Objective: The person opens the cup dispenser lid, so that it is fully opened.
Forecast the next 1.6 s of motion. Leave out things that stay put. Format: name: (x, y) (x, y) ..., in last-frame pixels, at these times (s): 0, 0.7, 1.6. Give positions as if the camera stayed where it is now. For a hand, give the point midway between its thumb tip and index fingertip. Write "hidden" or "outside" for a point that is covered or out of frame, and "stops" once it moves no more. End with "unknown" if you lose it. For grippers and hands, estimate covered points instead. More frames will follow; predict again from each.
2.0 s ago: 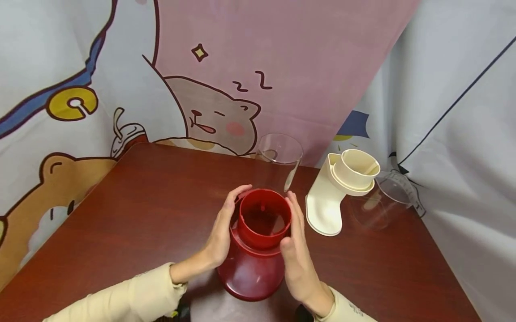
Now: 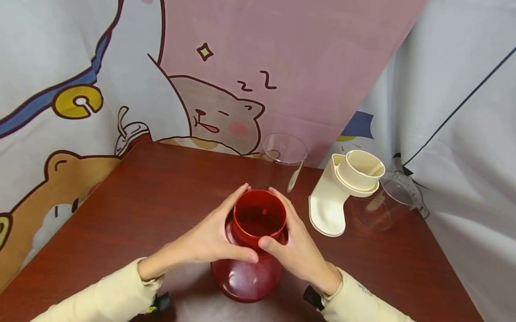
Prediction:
red plastic cup dispenser: (253, 247) (215, 201) hidden
left hand: (257, 216) (220, 174) unknown
right hand: (268, 211) (224, 167) unknown

